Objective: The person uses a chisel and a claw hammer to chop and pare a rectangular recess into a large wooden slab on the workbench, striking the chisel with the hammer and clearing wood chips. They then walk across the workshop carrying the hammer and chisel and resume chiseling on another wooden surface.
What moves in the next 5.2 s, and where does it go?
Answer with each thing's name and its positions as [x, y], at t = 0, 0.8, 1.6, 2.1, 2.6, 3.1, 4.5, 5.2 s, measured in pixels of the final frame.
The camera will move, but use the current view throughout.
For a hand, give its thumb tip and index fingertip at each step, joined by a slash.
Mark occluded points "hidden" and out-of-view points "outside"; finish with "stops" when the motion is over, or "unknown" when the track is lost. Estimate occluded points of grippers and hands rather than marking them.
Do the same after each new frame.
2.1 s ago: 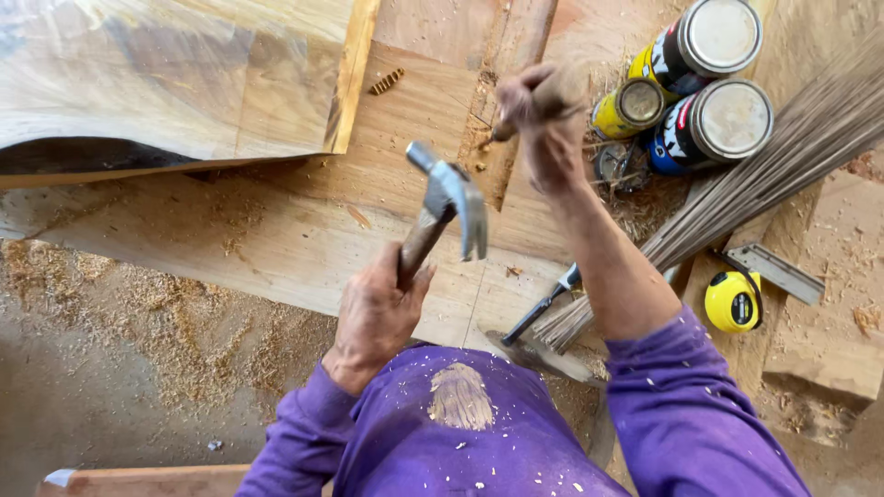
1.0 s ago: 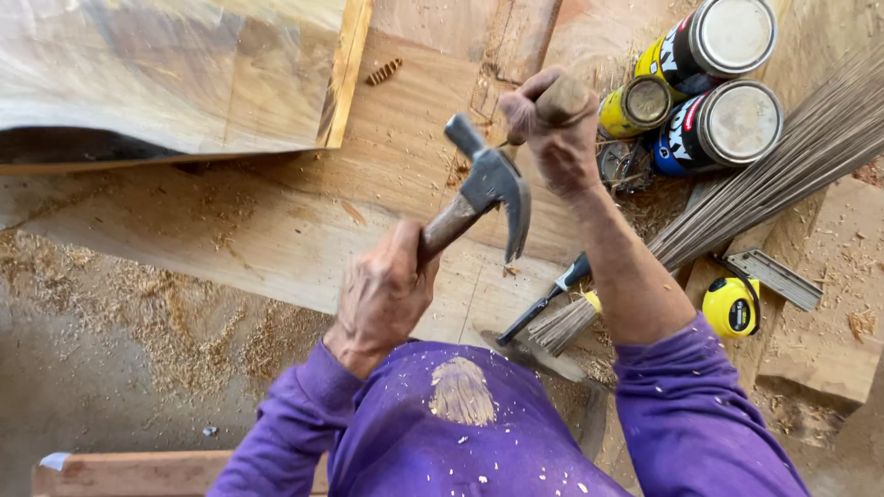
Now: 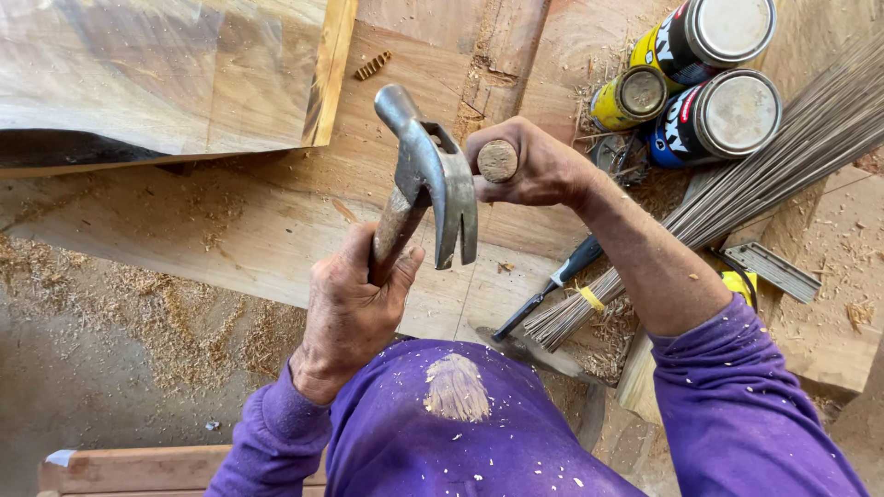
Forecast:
claw hammer with wooden handle: [412, 202] [254, 202] [415, 208] [430, 194] [232, 185] [409, 199] [470, 143] [437, 173]
chisel with round wooden handle: [497, 162] [506, 150] [514, 106] [506, 130] [515, 132] [511, 83] hidden [550, 56]
left hand: [419, 251]/[397, 239] [393, 206]/[364, 193] [405, 248]/[388, 234] [421, 239]/[405, 227] [431, 164]/[424, 144] [407, 238]/[391, 236] [423, 159]/[417, 146] [422, 214]/[405, 205]
right hand: [468, 199]/[464, 180] [470, 182]/[476, 173] [475, 109]/[492, 115] [468, 157]/[475, 145] [485, 164]/[489, 150] [468, 93]/[485, 97] [500, 160]/[491, 136] [515, 66]/[533, 70]

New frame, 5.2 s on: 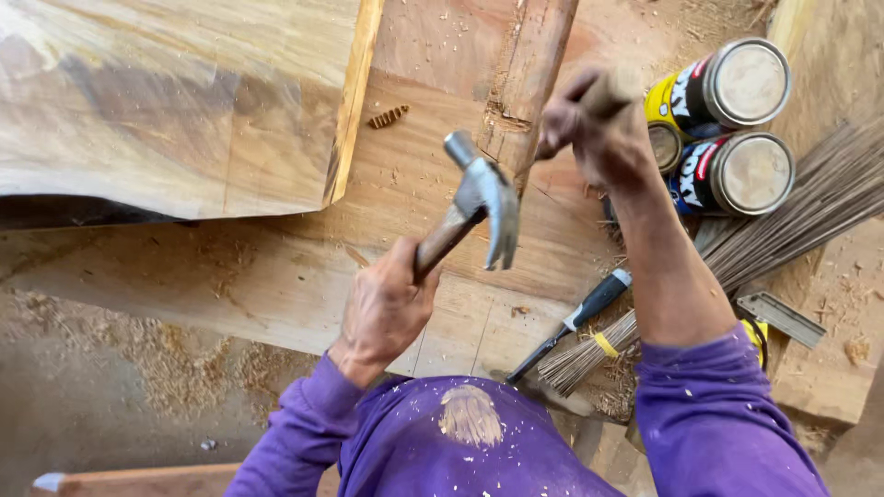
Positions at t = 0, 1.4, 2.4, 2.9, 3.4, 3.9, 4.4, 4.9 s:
claw hammer with wooden handle: [454, 224] [432, 238] [385, 280] [379, 271] [395, 275] [410, 283] [482, 290] [420, 299]
chisel with round wooden handle: [573, 117] [558, 121] [418, 172] [468, 174] [440, 200] [506, 232] [529, 247] [547, 162]
left hand: [439, 265]/[422, 256] [424, 276]/[414, 257] [382, 315]/[379, 292] [392, 311]/[383, 299] [397, 314]/[391, 293] [409, 319]/[404, 301] [438, 287]/[433, 285] [410, 329]/[398, 315]
right hand: [538, 127]/[554, 127] [526, 117]/[539, 115] [416, 198]/[427, 178] [437, 204]/[448, 193] [414, 229]/[428, 214] [471, 256]/[479, 247] [507, 267]/[512, 262] [511, 156]/[521, 152]

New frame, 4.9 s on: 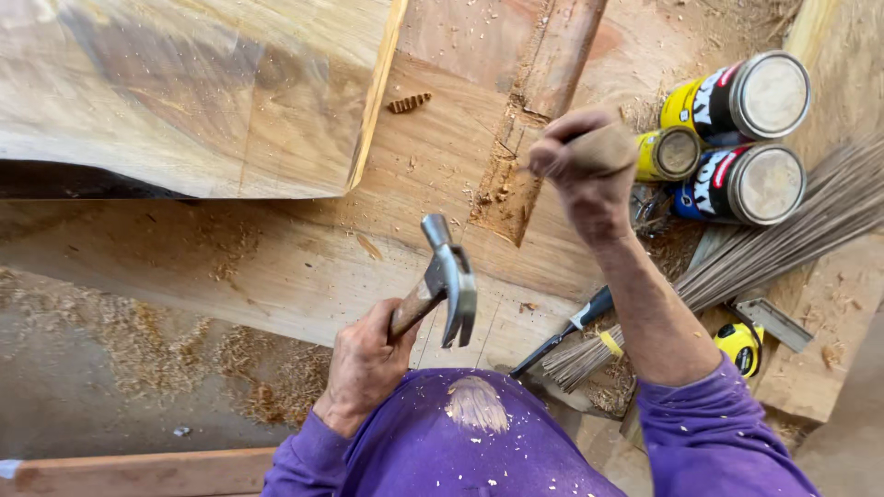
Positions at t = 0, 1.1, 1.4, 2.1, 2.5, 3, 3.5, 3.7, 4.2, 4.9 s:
claw hammer with wooden handle: [428, 291] [389, 301] [414, 293] [402, 316] [400, 332] [396, 324] [444, 235] [418, 202] [482, 277] [323, 236]
chisel with round wooden handle: [573, 159] [527, 135] [665, 183] [629, 172] [576, 167] [592, 228] [545, 252] [528, 251] [553, 235] [588, 212]
left hand: [417, 321]/[405, 306] [394, 334]/[386, 325] [417, 328]/[404, 325] [405, 342]/[382, 320] [403, 353]/[382, 328] [387, 352]/[375, 325] [459, 305]/[439, 268] [496, 273]/[488, 261] [440, 280]/[442, 268] [370, 274]/[358, 261]
right hand: [539, 151]/[546, 147] [510, 161]/[515, 145] [623, 180]/[625, 172] [630, 149]/[621, 135] [560, 152]/[560, 144] [567, 239]/[568, 225] [504, 262]/[516, 253] [498, 266]/[507, 258] [509, 274]/[514, 264] [559, 205]/[554, 191]

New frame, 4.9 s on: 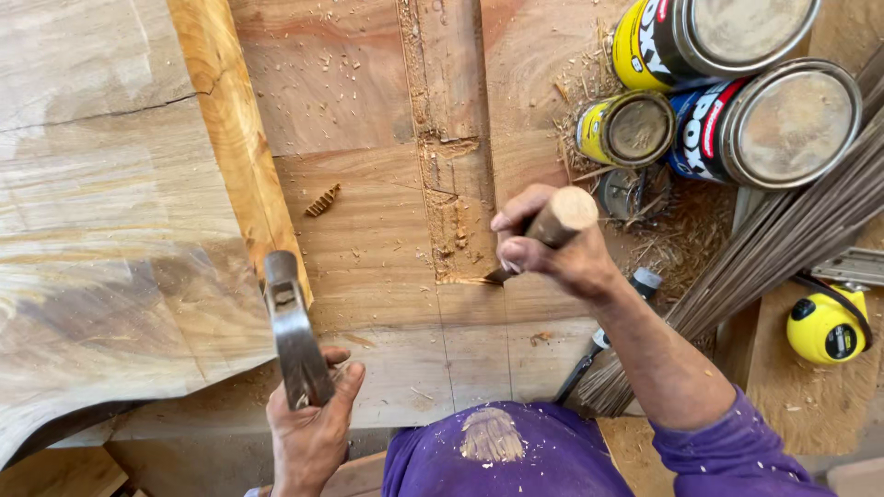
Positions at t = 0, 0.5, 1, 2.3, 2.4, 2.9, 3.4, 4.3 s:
claw hammer with wooden handle: [298, 352] [395, 212] [460, 66] [381, 128] [395, 115] [433, 124] [406, 121] [420, 340]
chisel with round wooden handle: [540, 236] [507, 189] [510, 180] [499, 177] [495, 180] [484, 184] [473, 192] [569, 263]
left hand: [356, 366]/[344, 353] [394, 263]/[377, 236] [443, 107]/[433, 105] [379, 187]/[346, 188] [386, 178]/[349, 180] [402, 139]/[384, 138] [391, 178]/[356, 173] [429, 378]/[404, 391]
right hand: [498, 248]/[495, 223] [469, 168]/[476, 164] [461, 139]/[476, 144] [454, 149]/[473, 154] [449, 149]/[470, 152] [431, 144]/[456, 148] [420, 120]/[431, 122] [555, 258]/[552, 249]

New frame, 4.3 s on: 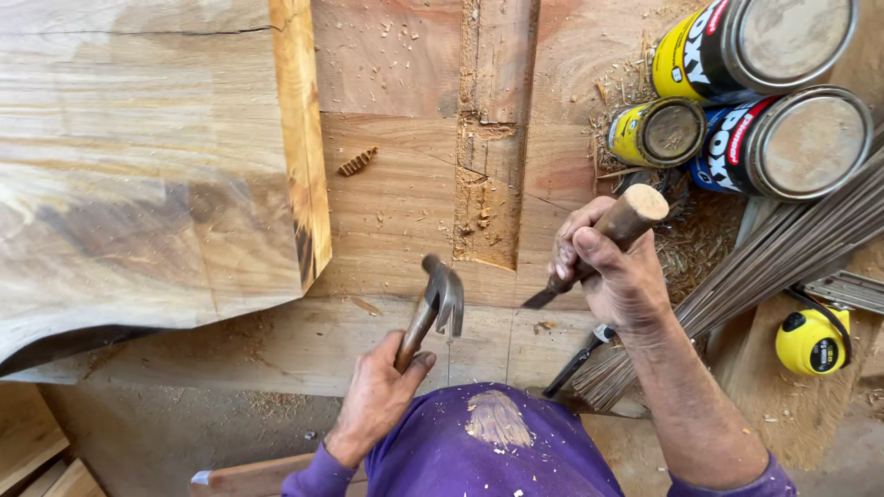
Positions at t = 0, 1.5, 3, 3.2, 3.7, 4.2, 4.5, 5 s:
claw hammer with wooden handle: [425, 318] [430, 352] [438, 346] [436, 345] [427, 339] [425, 309] [426, 316] [494, 284]
chisel with round wooden handle: [594, 248] [630, 259] [555, 138] [557, 143] [515, 171] [500, 211] [515, 200] [548, 190]
left hand: [430, 355]/[403, 365] [433, 378]/[406, 370] [449, 383]/[426, 381] [445, 383]/[422, 377] [441, 373]/[419, 377] [443, 352]/[413, 365] [447, 359]/[421, 360] [460, 293]/[448, 295]
right hand: [583, 241]/[577, 235] [644, 261]/[624, 235] [519, 135]/[545, 84] [522, 146]/[541, 89] [485, 183]/[494, 166] [464, 246]/[480, 233] [479, 232]/[490, 221] [512, 226]/[517, 210]

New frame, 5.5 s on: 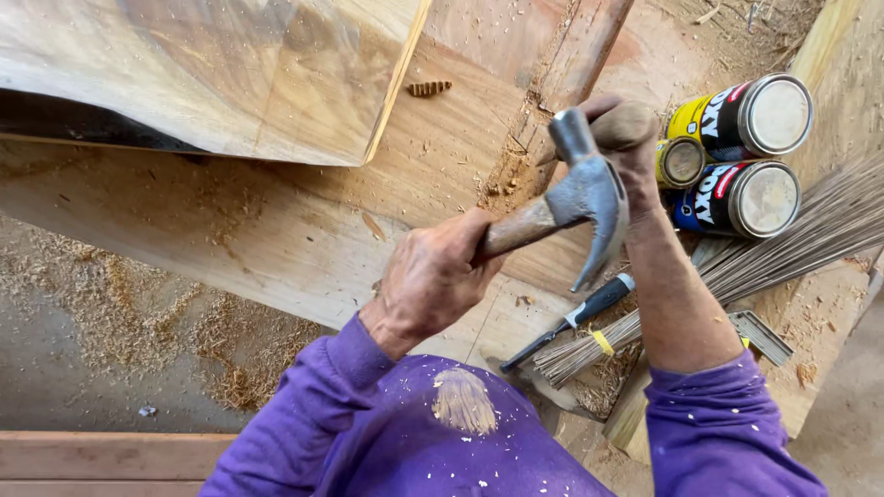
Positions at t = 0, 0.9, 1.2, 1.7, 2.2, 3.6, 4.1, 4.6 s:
claw hammer with wooden handle: [528, 224] [558, 205] [557, 193] [672, 199] [533, 202] [557, 158] [603, 147] [679, 141]
chisel with round wooden handle: [608, 134] [576, 157] [585, 155] [620, 159] [642, 93] [594, 126] [620, 122] [651, 117]
left hand: [507, 247]/[489, 233] [526, 240]/[515, 215] [525, 183]/[514, 186] [590, 194]/[583, 186] [498, 225]/[489, 217] [530, 157]/[525, 151] [576, 137]/[571, 132] [588, 144]/[614, 106]
right hand: [569, 132]/[572, 123] [538, 177]/[549, 168] [547, 171]/[556, 162] [580, 176]/[582, 165] [624, 59]/[631, 70] [558, 146]/[561, 130] [588, 140]/[586, 117] [632, 124]/[609, 101]

